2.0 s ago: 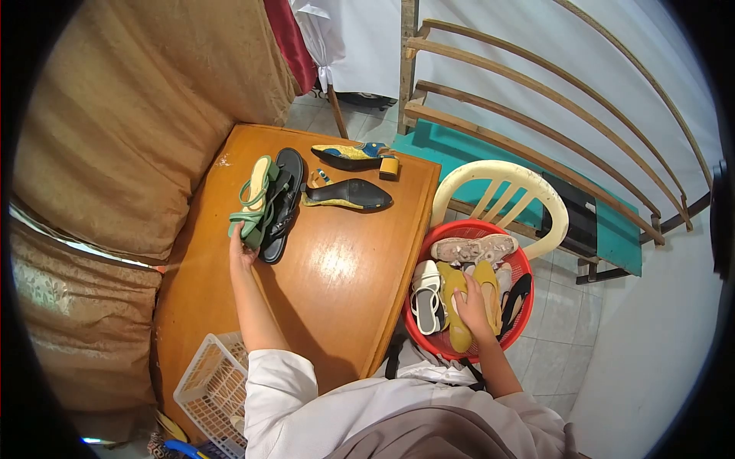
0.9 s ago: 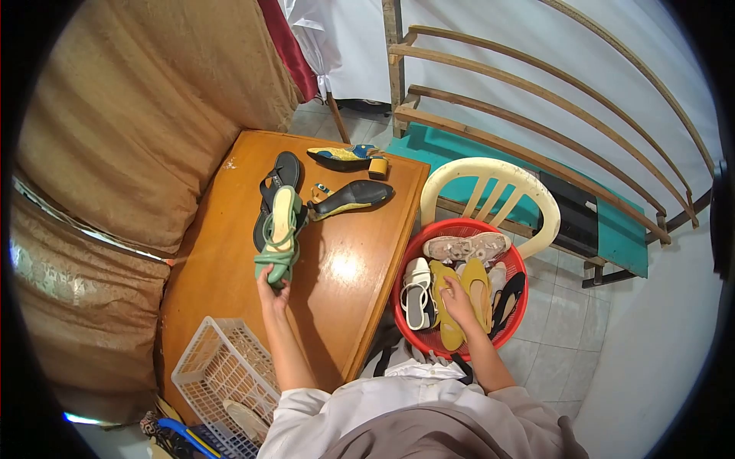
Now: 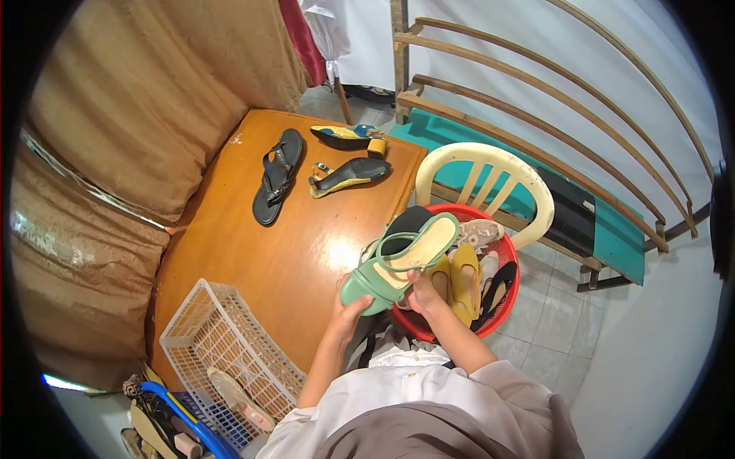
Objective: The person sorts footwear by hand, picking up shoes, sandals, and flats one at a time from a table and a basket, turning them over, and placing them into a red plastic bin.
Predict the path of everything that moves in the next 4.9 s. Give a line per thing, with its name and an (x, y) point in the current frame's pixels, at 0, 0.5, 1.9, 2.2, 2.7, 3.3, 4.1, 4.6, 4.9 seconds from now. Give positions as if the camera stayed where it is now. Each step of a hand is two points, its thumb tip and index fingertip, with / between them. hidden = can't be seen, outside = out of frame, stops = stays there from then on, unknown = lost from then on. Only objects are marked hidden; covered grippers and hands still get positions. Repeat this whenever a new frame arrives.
pair of green strappy sandals: (399, 260) (461, 259) (477, 268) (474, 269) (473, 270) (465, 270) (487, 281) stops
left hand: (368, 298)/(360, 275) (421, 272)/(422, 265) (440, 295)/(430, 288) (435, 301)/(423, 293) (440, 302)/(433, 285) (448, 306)/(437, 285) (425, 307)/(427, 309) stops
right hand: (409, 273)/(395, 256) (467, 269)/(469, 253) (489, 276)/(476, 260) (492, 281)/(475, 261) (480, 276)/(479, 259) (470, 273)/(470, 260) (483, 285)/(497, 280) (481, 282)/(496, 275) (478, 283)/(501, 271)

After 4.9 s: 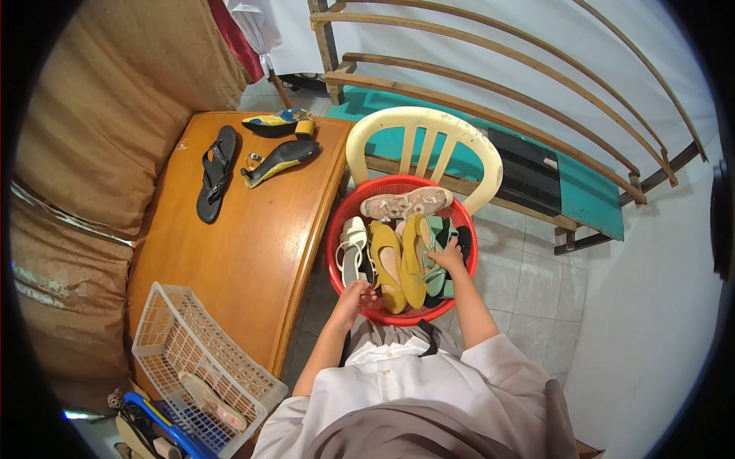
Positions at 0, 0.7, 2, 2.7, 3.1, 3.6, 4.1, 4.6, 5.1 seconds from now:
pair of black flip-flops: (216, 173) (216, 173) (215, 169) (217, 205) (225, 225) (320, 203) (388, 251) (376, 249) (374, 247)
left hand: (365, 285)/(368, 286) (324, 261)/(329, 263) (216, 196)/(193, 195) (229, 232)/(228, 233) (226, 260)/(227, 254) (307, 261)/(307, 251) (357, 283)/(356, 280) (349, 280)/(349, 280) (345, 277)/(348, 268)
right hand: (428, 254)/(454, 239) (398, 242)/(407, 228) (361, 242)/(367, 233) (330, 244)/(333, 238) (315, 257)/(317, 254) (333, 248)/(338, 226) (389, 272)/(396, 258) (383, 277)/(400, 263) (375, 274)/(376, 259)

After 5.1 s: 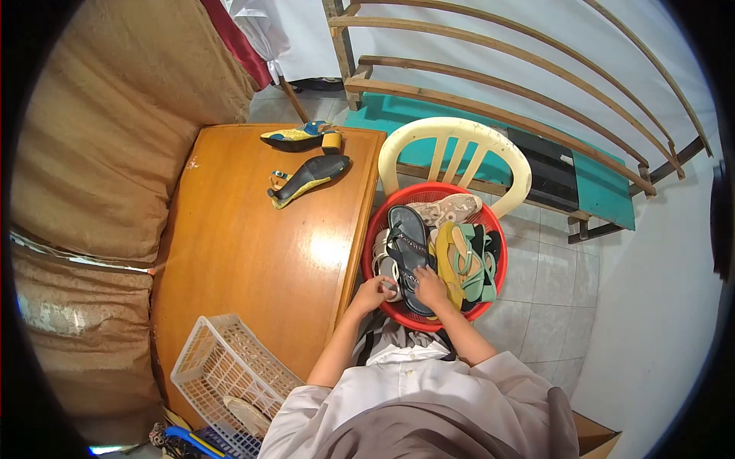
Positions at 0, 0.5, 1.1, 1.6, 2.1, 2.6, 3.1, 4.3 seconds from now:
yellow and blue block-heel shoe: (300, 138) (300, 138) (300, 138) (300, 140) (296, 167) (299, 172) (297, 168) (362, 231)
yellow and blue block-heel shoe: (309, 178) (309, 178) (309, 178) (309, 178) (309, 178) (309, 178) (324, 169) (387, 250)
left hand: (392, 294)/(394, 285) (363, 255)/(363, 246) (300, 156)/(294, 141) (299, 150)/(298, 132) (302, 174)/(300, 164) (313, 190)/(309, 173) (306, 177)/(315, 165) (359, 239)/(362, 228)
right hand: (417, 286)/(415, 271) (410, 267)/(414, 251) (393, 243)/(394, 226) (404, 238)/(405, 223) (396, 240)/(395, 230) (406, 249)/(404, 240) (415, 257)/(414, 248) (415, 255)/(406, 228)

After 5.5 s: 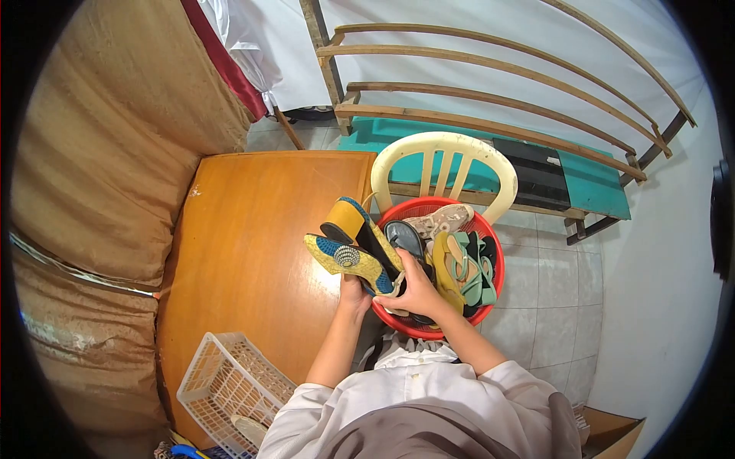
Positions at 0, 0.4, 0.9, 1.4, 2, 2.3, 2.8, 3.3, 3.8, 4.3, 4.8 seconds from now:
yellow and blue block-heel shoe: (354, 265) (360, 271) (357, 271) (362, 273) (365, 270) (367, 269) (385, 264) (423, 249) (459, 252) (426, 276) (429, 274)
yellow and blue block-heel shoe: (367, 239) (376, 241) (377, 242) (377, 239) (382, 239) (384, 238) (404, 237) (433, 249) (478, 241) (442, 261) (446, 261)
left hand: (352, 257)/(361, 247) (363, 259)/(369, 254) (357, 259)/(364, 254) (362, 257)/(367, 250) (366, 258)/(368, 250) (367, 256)/(366, 248) (384, 258)/(372, 242) (404, 278)/(387, 251) (372, 272)/(372, 272) (379, 284)/(381, 286) (389, 297)/(390, 298)
right hand: (378, 299)/(394, 251) (390, 274)/(389, 252) (389, 275)/(388, 255) (390, 275)/(392, 251) (393, 276)/(394, 253) (387, 286)/(394, 253) (395, 278)/(398, 258) (431, 256)/(428, 247) (471, 257)/(483, 244) (432, 279)/(449, 268) (432, 280)/(450, 266)

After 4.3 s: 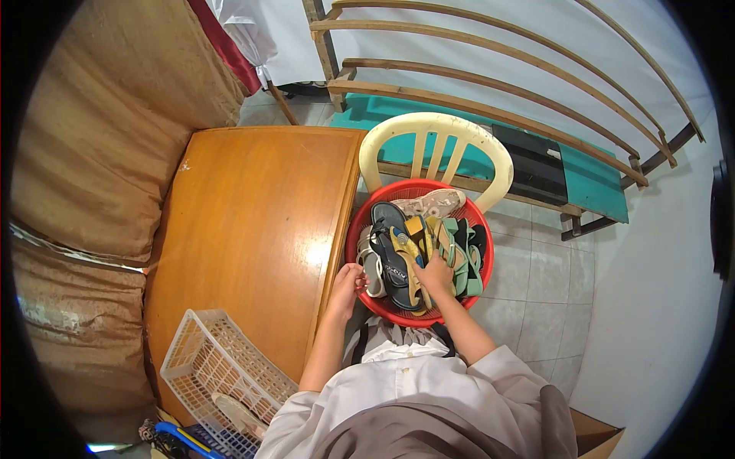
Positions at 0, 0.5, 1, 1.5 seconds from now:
yellow and blue block-heel shoe: (410, 262) (413, 260) (410, 265) (399, 294)
yellow and blue block-heel shoe: (427, 248) (431, 248) (427, 249) (410, 283)
left hand: (359, 268)/(361, 270) (369, 282)/(370, 283) (359, 290)/(360, 292) (279, 364)/(280, 362)
right hand: (416, 265)/(435, 255) (416, 267)/(436, 253) (404, 260)/(427, 232) (308, 321)/(309, 306)

